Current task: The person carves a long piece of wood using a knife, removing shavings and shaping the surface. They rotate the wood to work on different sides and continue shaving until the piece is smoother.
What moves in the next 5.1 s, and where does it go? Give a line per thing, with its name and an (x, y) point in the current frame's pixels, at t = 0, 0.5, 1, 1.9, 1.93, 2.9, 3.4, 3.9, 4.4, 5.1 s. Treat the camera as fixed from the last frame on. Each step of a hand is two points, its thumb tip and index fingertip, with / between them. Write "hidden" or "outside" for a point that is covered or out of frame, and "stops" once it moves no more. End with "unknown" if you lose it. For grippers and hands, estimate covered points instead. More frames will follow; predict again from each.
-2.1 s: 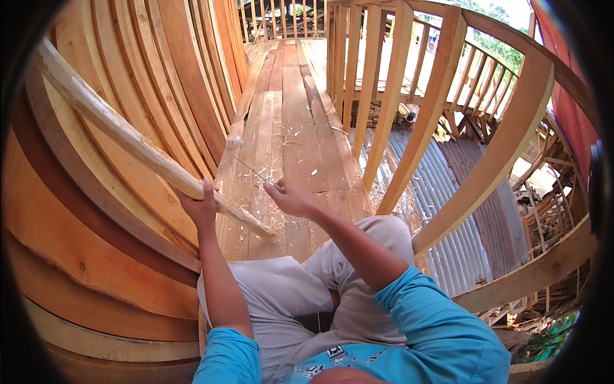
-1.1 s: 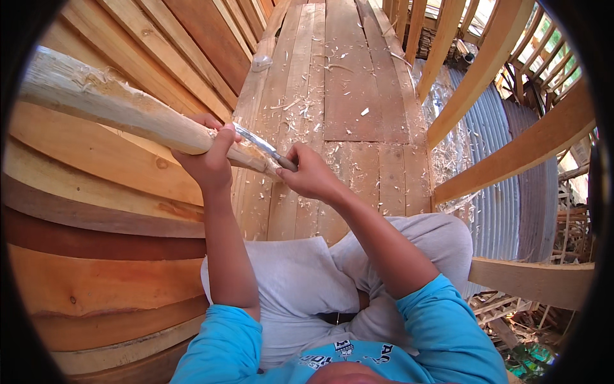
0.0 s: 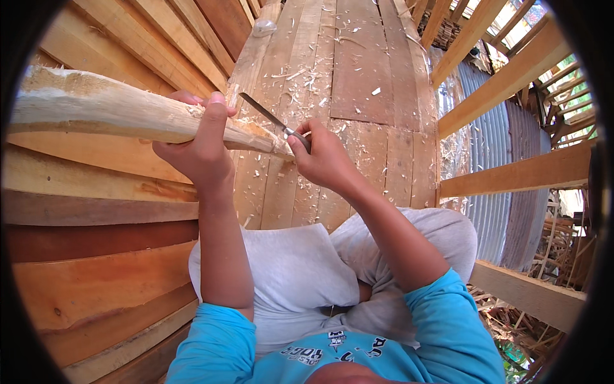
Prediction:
long carved piece of wood: (178, 121) (179, 123) (186, 123) (175, 115) (174, 115) (185, 132) (187, 133) (183, 138) (187, 143) (173, 130)
knife with dark handle: (278, 124) (272, 139) (281, 140) (269, 132) (268, 132) (279, 135) (282, 130) (273, 124) (283, 135) (277, 133)
left hand: (217, 95)/(196, 99) (214, 101)/(194, 104) (224, 93)/(208, 101) (209, 82)/(192, 93) (206, 82)/(189, 93) (230, 104)/(206, 111) (227, 104)/(204, 110) (223, 106)/(201, 115) (227, 114)/(204, 118) (220, 105)/(205, 111)
right hand: (292, 143)/(301, 140) (294, 134)/(295, 173) (292, 134)/(292, 163) (295, 138)/(296, 163) (294, 138)/(295, 163) (305, 135)/(305, 156) (304, 136)/(305, 158) (301, 133)/(301, 156) (300, 142)/(306, 159) (300, 135)/(299, 155)

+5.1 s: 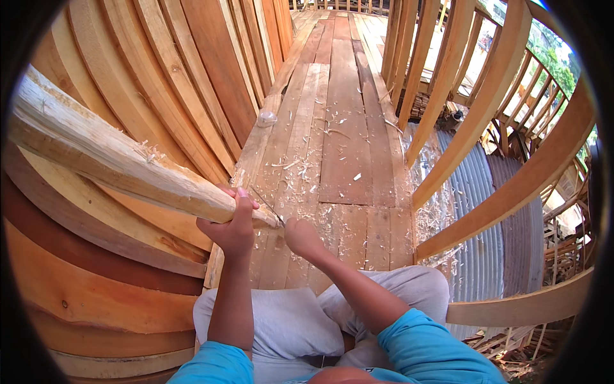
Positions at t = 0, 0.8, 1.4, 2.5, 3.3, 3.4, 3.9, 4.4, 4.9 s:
long carved piece of wood: (206, 200) (207, 205) (208, 205) (209, 206) (209, 212) (208, 214) (211, 218) stops
knife with dark handle: (274, 213) (276, 204) (279, 221) (277, 214) (267, 217) (267, 216) (294, 209) (283, 224) (269, 216)
left hand: (239, 188)/(229, 191) (241, 189)/(230, 192) (230, 188)/(221, 192) (233, 188)/(221, 193) (201, 194)/(204, 193) (201, 194)/(202, 197) (206, 199)/(205, 202) (203, 194)/(202, 198) (209, 195)/(207, 197)
right hand: (292, 215)/(291, 232) (291, 208)/(291, 231) (288, 210)/(288, 233) (291, 212)/(292, 235) (278, 228)/(284, 237) (279, 228)/(286, 234) (299, 222)/(307, 225) (288, 227)/(295, 236) (281, 230)/(287, 234)

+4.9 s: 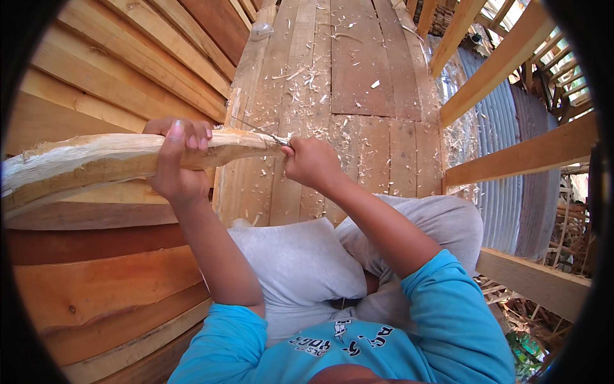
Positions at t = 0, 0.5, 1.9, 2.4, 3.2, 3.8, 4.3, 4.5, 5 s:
knife with dark handle: (272, 136) (273, 135) (279, 137) (283, 137) (295, 124) (283, 133) (290, 143) (281, 134) (304, 152)
left hand: (175, 128)/(175, 132) (179, 127)/(177, 130) (181, 122)/(178, 126) (186, 118)/(182, 121) (174, 133)/(173, 139) (183, 127)/(181, 137) (187, 133)/(183, 135) (179, 134)/(177, 137) (185, 138)/(184, 145)
right hand: (288, 152)/(296, 156) (288, 152)/(298, 153) (289, 149)/(298, 157) (291, 147)/(301, 149) (305, 133)/(306, 138) (285, 140)/(302, 162) (295, 140)/(310, 158) (291, 136)/(307, 158) (295, 135)/(316, 154)

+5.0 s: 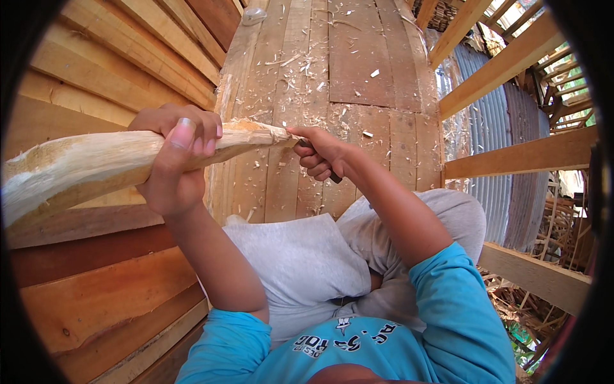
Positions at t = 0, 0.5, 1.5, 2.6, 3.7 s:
long carved piece of wood: (190, 158) (163, 170) (185, 154) (188, 154) (163, 156)
knife with dark handle: (303, 144) (327, 85) (267, 126) (296, 141) (288, 139)
left hand: (178, 131)/(177, 139) (141, 143)/(144, 149) (164, 113)/(158, 128) (169, 114)/(163, 126) (146, 117)/(143, 128)
right hand: (293, 126)/(317, 146) (321, 99)/(332, 119) (287, 137)/(291, 155) (298, 129)/(303, 151) (288, 134)/(298, 158)

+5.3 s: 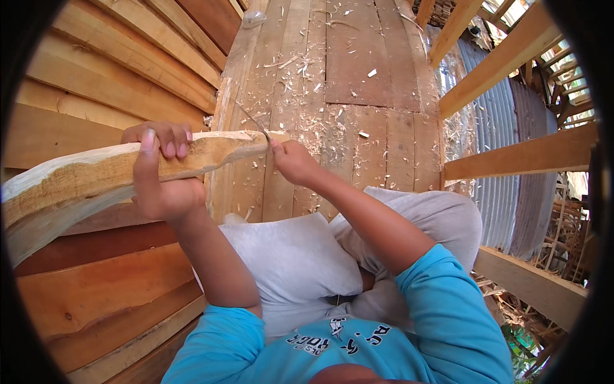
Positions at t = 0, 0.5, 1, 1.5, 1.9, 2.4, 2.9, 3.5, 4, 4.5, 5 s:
long carved piece of wood: (173, 163) (173, 166) (167, 161) (180, 166) (175, 165) (176, 166) (173, 168) (175, 168) (164, 169) (164, 181) (158, 179)
knife with dark handle: (265, 132) (268, 138) (241, 134) (259, 139) (265, 136) (258, 129) (286, 135) (272, 126) (303, 98) (261, 136) (265, 134)
left hand: (148, 142)/(153, 144) (153, 150)/(152, 147) (152, 147)/(148, 141) (168, 153)/(161, 144) (163, 153)/(157, 146) (165, 152)/(159, 144) (158, 155)/(156, 149) (160, 155)/(155, 147) (146, 156)/(145, 152) (146, 186)/(145, 173) (140, 192)/(144, 171)
right hand: (269, 139)/(279, 162) (270, 139)/(282, 164) (257, 139)/(272, 163) (268, 132)/(283, 160) (272, 136)/(284, 165) (274, 139)/(285, 155) (292, 129)/(291, 135) (277, 130)/(286, 150) (298, 110)/(303, 125) (274, 148)/(283, 158) (282, 150)/(293, 156)

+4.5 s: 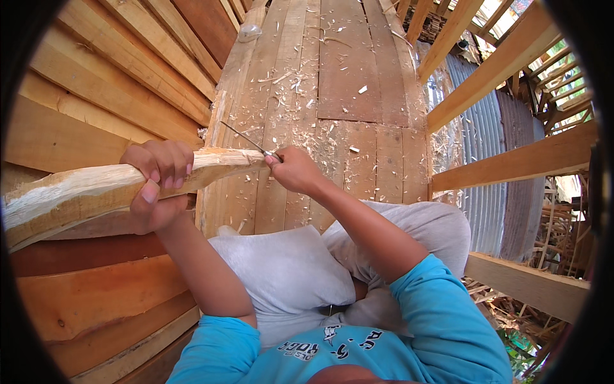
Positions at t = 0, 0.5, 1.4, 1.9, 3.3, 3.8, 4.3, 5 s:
long carved piece of wood: (168, 184) (161, 183) (151, 162) (144, 182) (198, 169) (254, 147) (271, 133) (312, 145)
knife with dark handle: (257, 147) (261, 144) (244, 135) (244, 144) (361, 98) (333, 116) (338, 109) (340, 96)
left hand: (150, 188)/(149, 175) (143, 194)/(146, 174) (134, 162)/(144, 144) (95, 216)/(81, 152) (264, 233)/(166, 137) (308, 145)/(277, 121) (232, 152)/(261, 130) (279, 160)/(306, 158)
right hand: (269, 159)/(277, 169) (277, 161)/(287, 168) (258, 154)/(271, 166) (260, 154)/(269, 167) (368, 66)/(353, 76) (306, 106)/(300, 110) (335, 82)/(335, 83) (355, 108)/(355, 114)

